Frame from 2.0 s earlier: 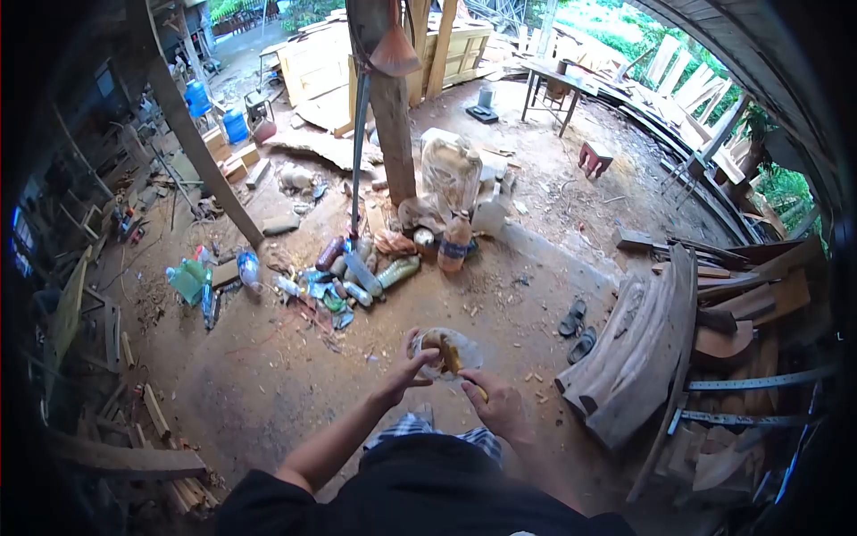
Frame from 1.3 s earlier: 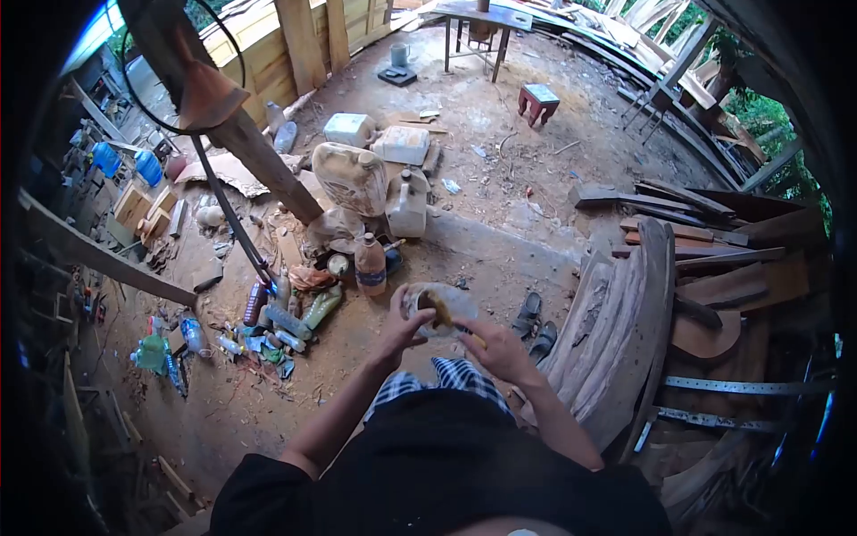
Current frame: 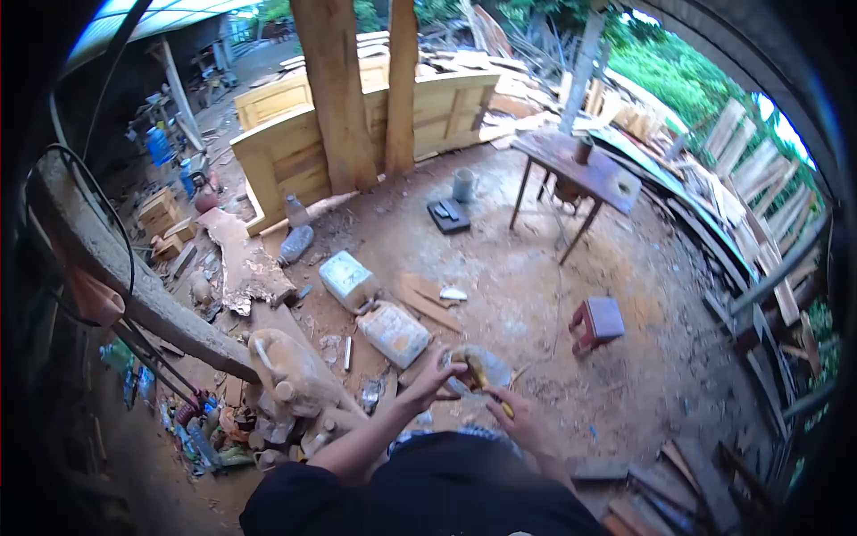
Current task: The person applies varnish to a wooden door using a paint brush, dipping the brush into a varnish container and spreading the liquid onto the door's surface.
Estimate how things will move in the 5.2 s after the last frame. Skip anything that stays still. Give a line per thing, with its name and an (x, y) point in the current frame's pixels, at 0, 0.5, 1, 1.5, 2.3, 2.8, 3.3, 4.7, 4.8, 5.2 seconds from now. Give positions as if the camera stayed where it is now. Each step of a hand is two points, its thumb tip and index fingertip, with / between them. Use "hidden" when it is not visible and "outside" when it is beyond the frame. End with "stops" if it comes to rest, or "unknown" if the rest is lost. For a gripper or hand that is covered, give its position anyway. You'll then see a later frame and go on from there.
plastic varnish container: (474, 371) (496, 252) (502, 174) (475, 127) (497, 87) (522, 95) (531, 84) (511, 61) (505, 61) (489, 62)
yellow-handled paint brush: (489, 387) (510, 250) (511, 168) (483, 131) (501, 91) (524, 98) (529, 84) (517, 66) (511, 66) (494, 63)
left hand: (464, 368)/(453, 350) (489, 243)/(478, 247) (496, 164)/(485, 174) (471, 119)/(465, 131) (494, 80)/(492, 89) (519, 88)/(518, 98) (528, 82)/(528, 83) (514, 63)/(505, 59) (509, 63)/(499, 59) (492, 62)/(483, 64)
right hand: (491, 406)/(489, 389) (516, 262)/(510, 257) (513, 172)/(510, 170) (508, 127)/(502, 121) (524, 111)/(525, 111) (529, 110)/(531, 111) (532, 83)/(527, 85) (519, 66)/(516, 66) (513, 66)/(510, 66) (498, 63)/(493, 64)

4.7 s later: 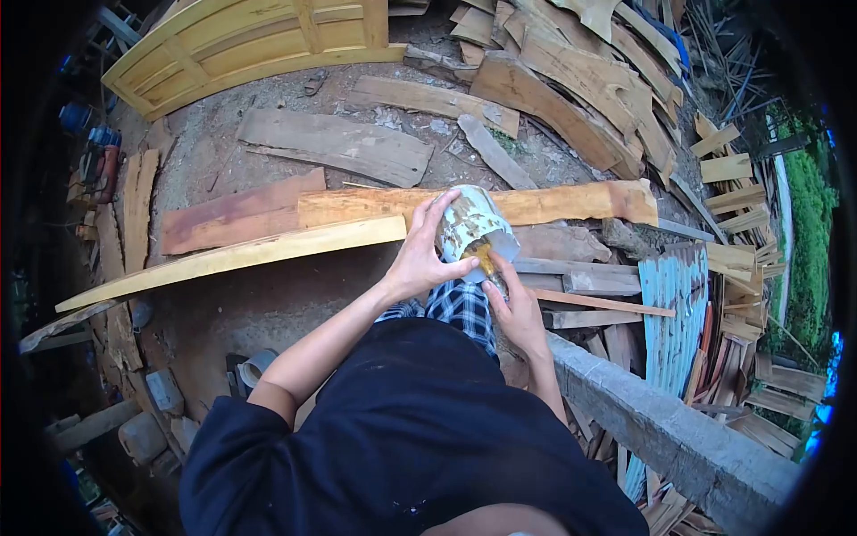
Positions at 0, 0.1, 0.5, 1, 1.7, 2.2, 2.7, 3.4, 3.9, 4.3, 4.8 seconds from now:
plastic varnish container: (475, 230) (454, 196) (445, 101) (410, 62) (261, 118) (370, 111) (426, 73) (421, 92) (421, 98) (417, 109) (424, 104)
yellow-handled paint brush: (490, 269) (474, 235) (467, 114) (435, 65) (259, 93) (191, 223) (401, 186) (302, 218) (262, 224) (208, 251) (298, 224)
left hand: (473, 264)/(455, 192) (460, 228)/(433, 163) (457, 109)/(409, 103) (421, 60)/(381, 76) (257, 110)/(255, 150) (376, 94)/(404, 116) (434, 55)/(448, 72) (431, 72)/(443, 93) (434, 80)/(447, 100) (432, 91)/(442, 113) (438, 86)/(443, 108)
right hand: (489, 284)/(496, 252) (475, 248)/(479, 218) (481, 127)/(465, 110) (450, 65)/(431, 59) (275, 71)/(263, 86) (202, 202)/(200, 220) (386, 161)/(385, 187) (314, 195)/(299, 215) (264, 204)/(256, 222) (203, 231)/(201, 254) (282, 211)/(284, 230)

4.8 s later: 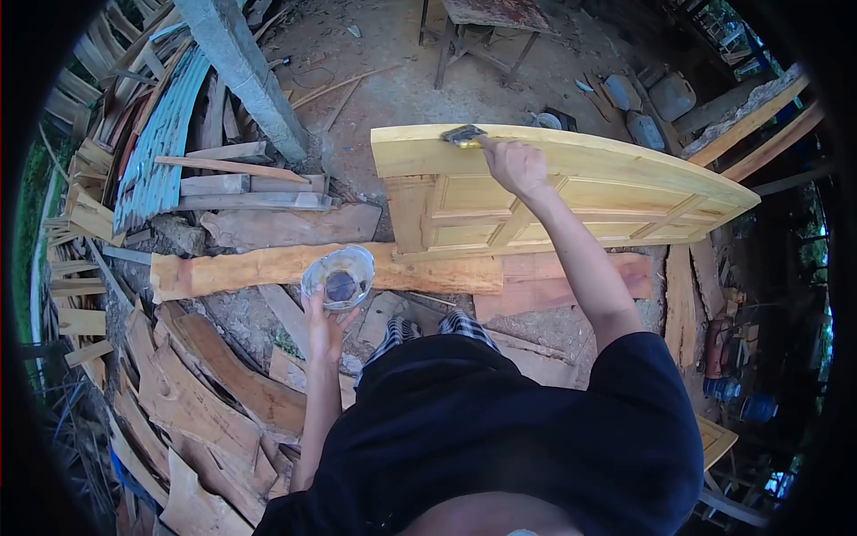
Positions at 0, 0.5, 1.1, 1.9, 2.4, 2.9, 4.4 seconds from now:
plastic varnish container: (337, 277) (351, 261) (466, 260) (520, 286) (487, 310) (492, 330) (391, 359)
yellow-handled paint brush: (470, 139) (497, 139) (635, 154) (585, 184) (655, 195) (501, 208) (418, 216)
left hand: (317, 287)/(319, 278) (332, 269)/(326, 259) (458, 263)/(441, 258) (524, 293)/(495, 291) (486, 320)/(466, 316) (490, 344)/(467, 337) (379, 361)/(370, 360)
right hand: (487, 151)/(485, 138) (510, 158)/(509, 142) (641, 160)/(640, 166) (579, 205)/(588, 189) (650, 209)/(649, 203) (511, 227)/(506, 218) (421, 228)/(414, 233)

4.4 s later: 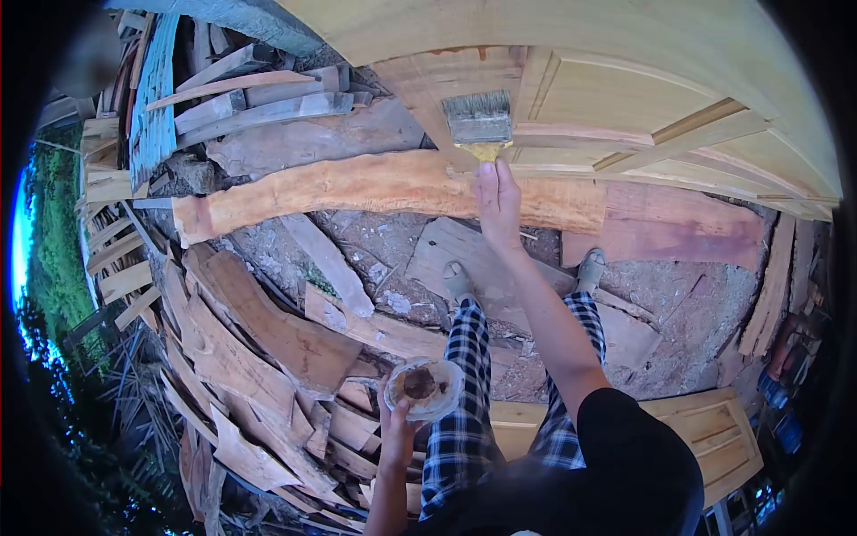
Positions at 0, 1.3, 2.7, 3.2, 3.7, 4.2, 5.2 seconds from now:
plastic varnish container: (424, 389) (473, 393) (469, 393) (480, 380) (480, 373) (483, 363) (495, 356)
yellow-handled paint brush: (482, 137) (713, 161) (648, 178) (507, 180) (603, 176) (550, 177) (606, 190)
left hand: (403, 402)/(395, 380) (459, 413)/(427, 374) (448, 410)/(436, 380) (463, 400)/(452, 371) (462, 383)/(456, 366) (474, 372)/(456, 355) (496, 362)/(456, 341)
right hand: (488, 164)/(475, 170) (707, 197)/(706, 193) (634, 202)/(636, 200) (507, 216)/(511, 210) (593, 200)/(600, 197) (559, 200)/(562, 189) (610, 209)/(612, 203)

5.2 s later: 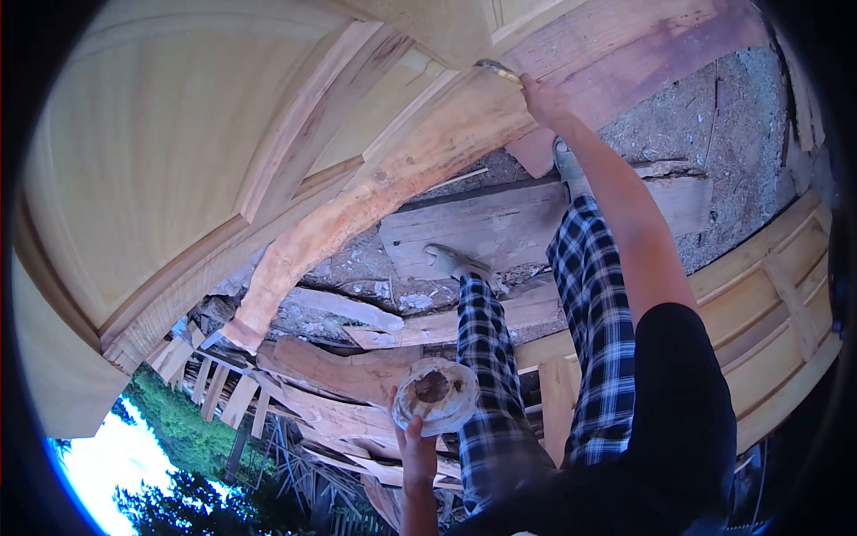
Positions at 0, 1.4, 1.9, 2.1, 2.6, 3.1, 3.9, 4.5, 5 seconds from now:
plastic varnish container: (435, 395) (518, 485) (633, 450) (802, 325) hidden hidden (742, 349) hidden (809, 223)
yellow-handled paint brush: (503, 72) outside hidden hidden hidden hidden outside hidden outside
left hand: (415, 421)/(399, 390) outside/(460, 467) outside/(532, 461) unknown
right hand: (525, 91)/(525, 80) outside/(567, 1) unknown

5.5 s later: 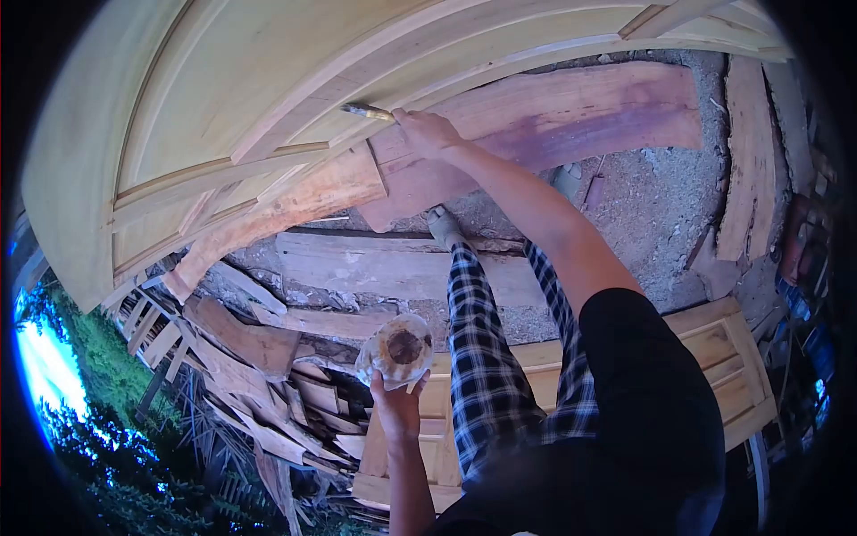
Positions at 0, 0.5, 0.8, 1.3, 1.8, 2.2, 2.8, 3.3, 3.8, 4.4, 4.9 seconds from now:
plastic varnish container: (395, 352) (469, 308) (438, 311) (465, 298) (449, 297) (403, 323) (438, 292) (613, 257) (725, 332) (600, 314) (676, 343)
yellow-handled paint brush: (371, 113) (630, 39) (385, 132) (588, 51) (543, 72) (348, 165) (573, 70) (669, 53) hidden (657, 61) hidden
left hand: (372, 372)/(386, 350) (447, 330)/(446, 306) (413, 329)/(418, 309) (438, 314)/(440, 297) (426, 312)/(434, 301) (382, 340)/(392, 330) (412, 309)/(422, 294) (602, 286)/(572, 248) (740, 391)/(685, 312) (600, 346)/(561, 313) (670, 394)/(623, 332)
right hand: (404, 128)/(404, 121) (621, 55)/(626, 58) (404, 149)/(408, 142) (603, 71)/(603, 58) (519, 84)/(525, 89) (353, 191)/(357, 179) (589, 89)/(584, 80) (665, 50)/(661, 53) unknown

